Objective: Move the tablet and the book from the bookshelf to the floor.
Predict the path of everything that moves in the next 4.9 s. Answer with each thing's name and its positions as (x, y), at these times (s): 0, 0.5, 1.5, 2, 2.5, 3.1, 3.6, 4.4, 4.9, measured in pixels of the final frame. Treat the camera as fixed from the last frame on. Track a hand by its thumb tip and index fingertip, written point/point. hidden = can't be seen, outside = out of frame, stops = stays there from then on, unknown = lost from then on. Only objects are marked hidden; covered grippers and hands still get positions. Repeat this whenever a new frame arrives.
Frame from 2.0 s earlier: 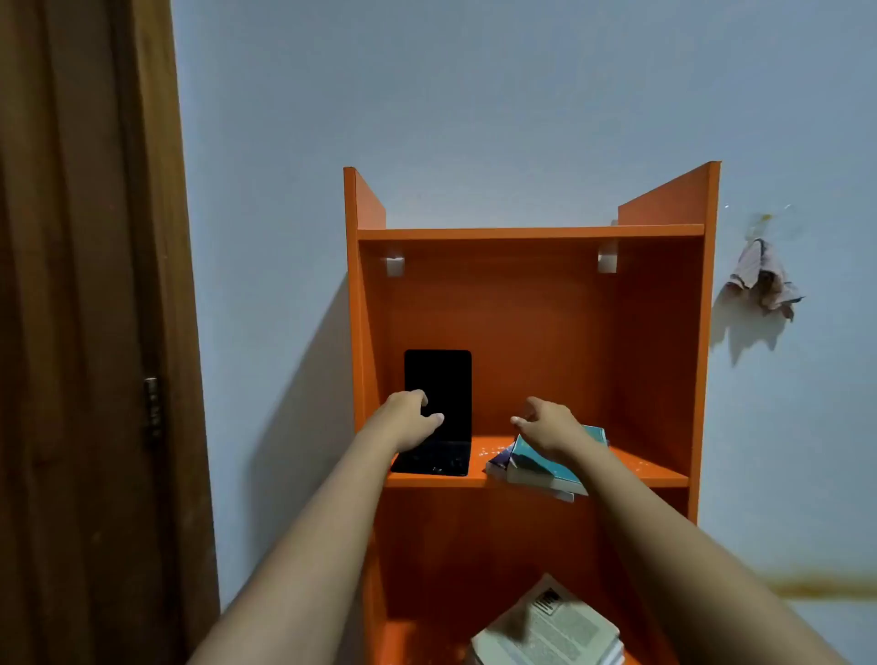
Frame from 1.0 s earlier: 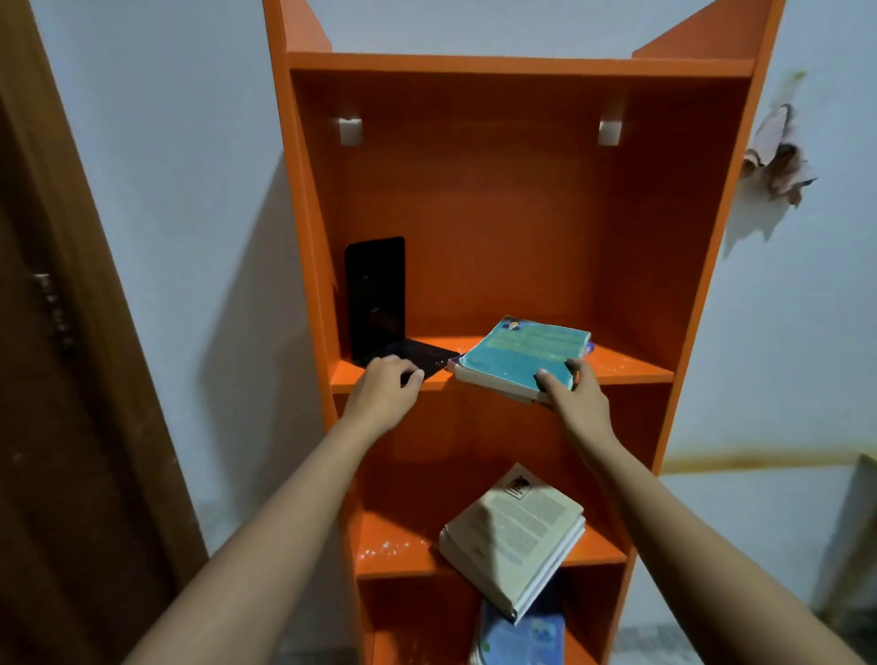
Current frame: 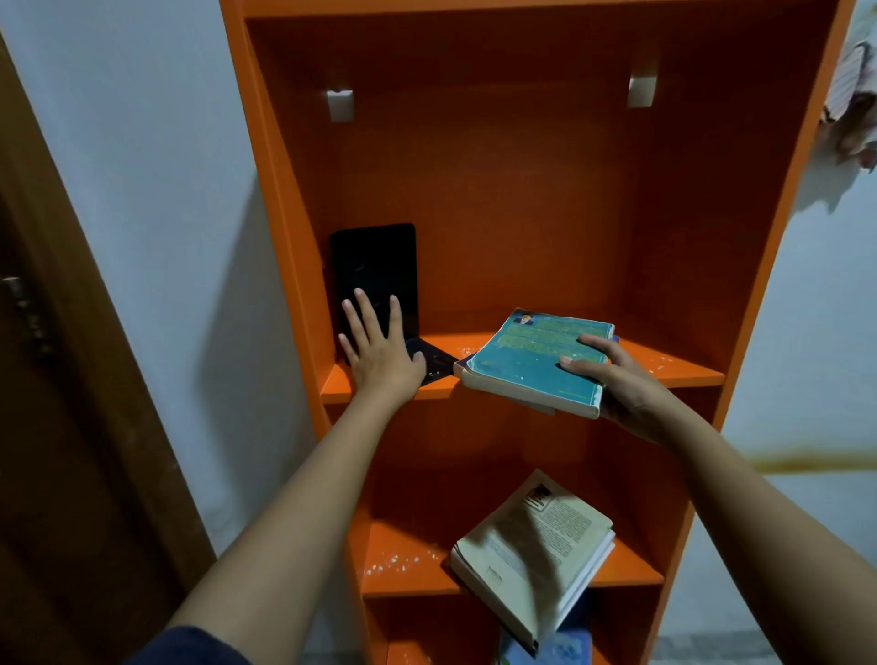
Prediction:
black folding tablet: (385, 302) (384, 310) (400, 316) (375, 366) outside outside outside outside outside
teal book with purple book beneath: (539, 359) (538, 361) (548, 362) (582, 420) outside outside outside stops
left hand: (420, 352)/(388, 294) (390, 322)/(338, 272) (380, 302)/(334, 253) (352, 339)/(332, 270) (59, 662)/(24, 581) outside outside outside outside
right hand: (555, 365)/(566, 339) (557, 365)/(568, 338) (571, 366)/(578, 339) (610, 431)/(625, 385) outside/(416, 615) outside outside outside outside

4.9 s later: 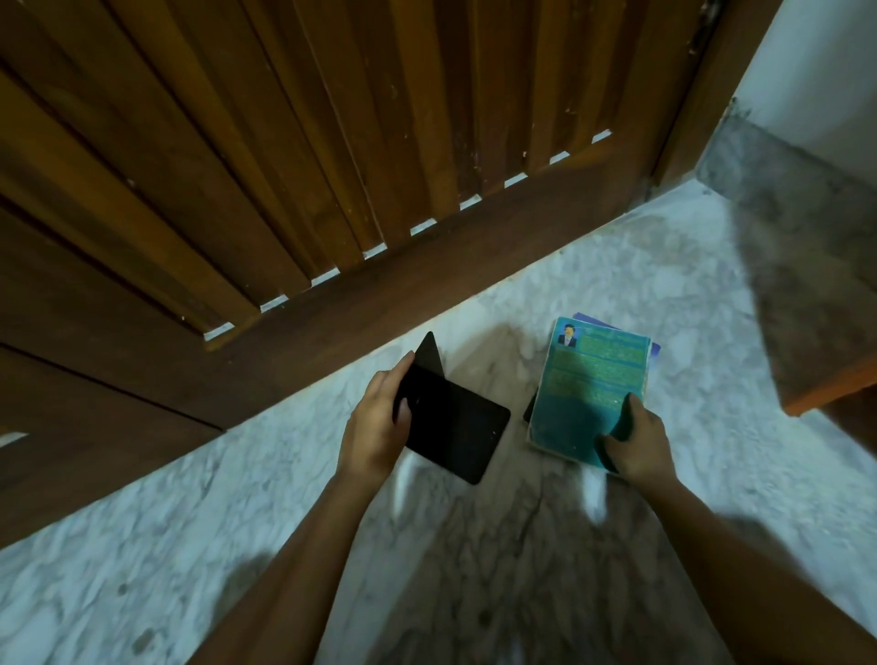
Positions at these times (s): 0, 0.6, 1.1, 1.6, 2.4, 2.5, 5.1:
left hand: (403, 395)/(408, 347) (426, 322)/(417, 295) unknown
right hand: (594, 443)/(619, 420) (618, 411)/(618, 366) unknown

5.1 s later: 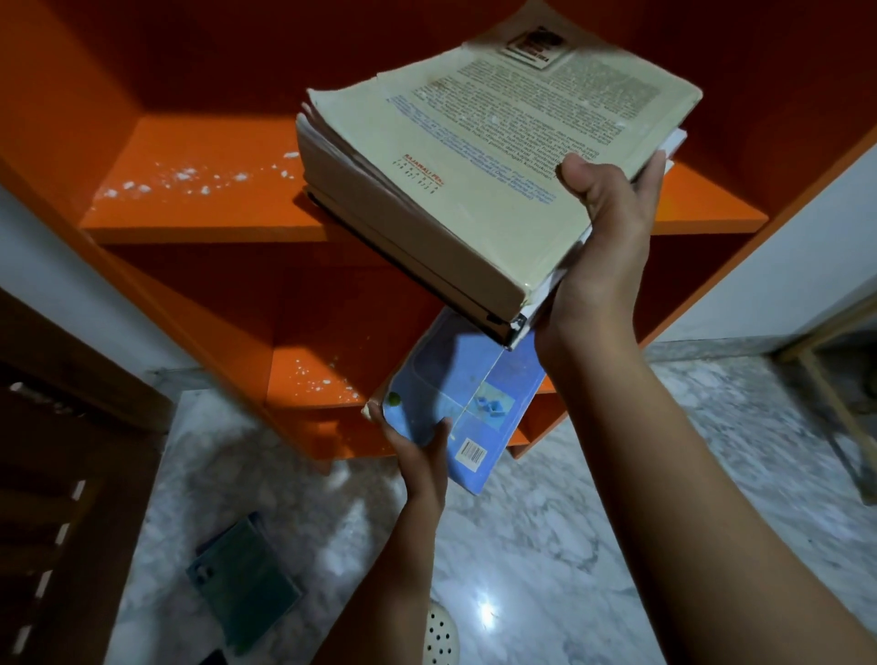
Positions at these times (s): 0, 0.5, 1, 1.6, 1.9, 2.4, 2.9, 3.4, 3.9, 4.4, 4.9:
thick cream book stack: hidden (481, 169) hidden outside outside outside outside outside outside hidden hidden
blue textbook: hidden (449, 404) outside outside outside outside outside (193, 619) (250, 590) (252, 584) (250, 582)

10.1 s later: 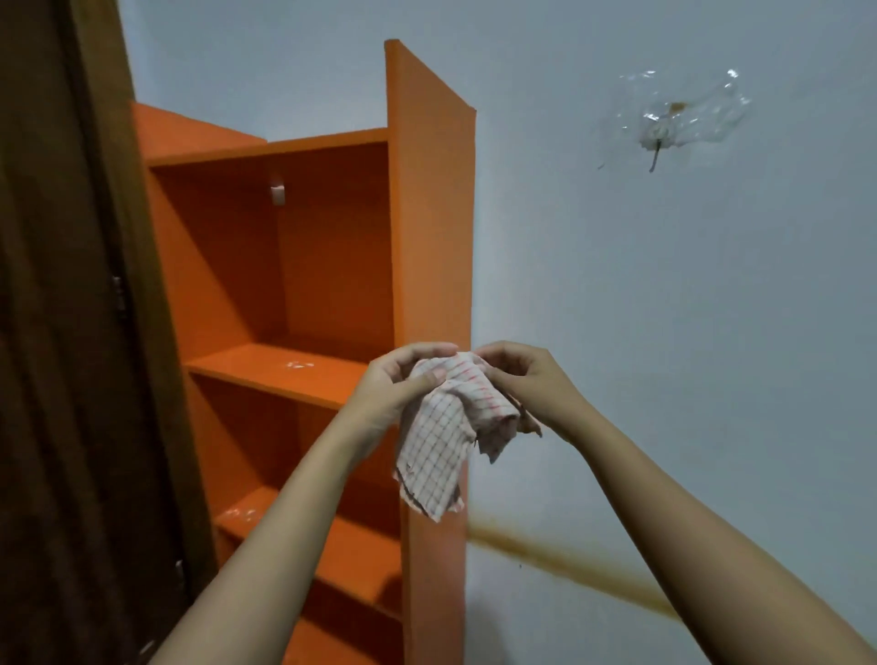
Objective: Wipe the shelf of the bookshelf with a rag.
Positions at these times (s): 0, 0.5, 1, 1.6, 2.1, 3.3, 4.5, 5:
pink checkered rag: (452, 422) (199, 422) (123, 406) (130, 382) (127, 357) (328, 365) (377, 389) (348, 372)
left hand: (445, 376)/(457, 357) (174, 385)/(176, 356) (102, 381)/(90, 348) (94, 371)/(82, 352) (97, 330)/(100, 317) (297, 327)/(290, 322) (276, 357)/(281, 353) (261, 354)/(269, 347)
right hand: (473, 363)/(466, 363) (249, 388)/(240, 373) (149, 388)/(169, 352) (131, 343)/(123, 342) (126, 319)/(131, 305) (340, 310)/(343, 312) (341, 364)/(383, 355) (317, 353)/(341, 352)

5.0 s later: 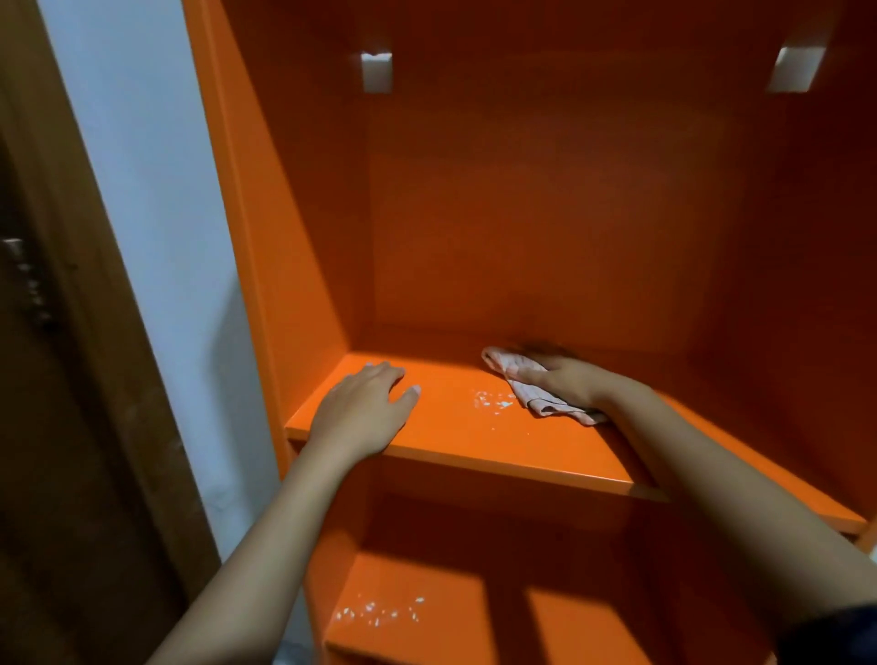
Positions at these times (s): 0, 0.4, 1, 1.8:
pink checkered rag: (534, 388) (494, 415) (489, 428) (372, 389)
left hand: (417, 382)/(404, 361) (398, 392)/(396, 371) (271, 328)/(231, 262) (281, 342)/(243, 282)
right hand: (508, 369)/(514, 356) (470, 396)/(464, 371) (478, 385)/(458, 379) (349, 371)/(341, 364)

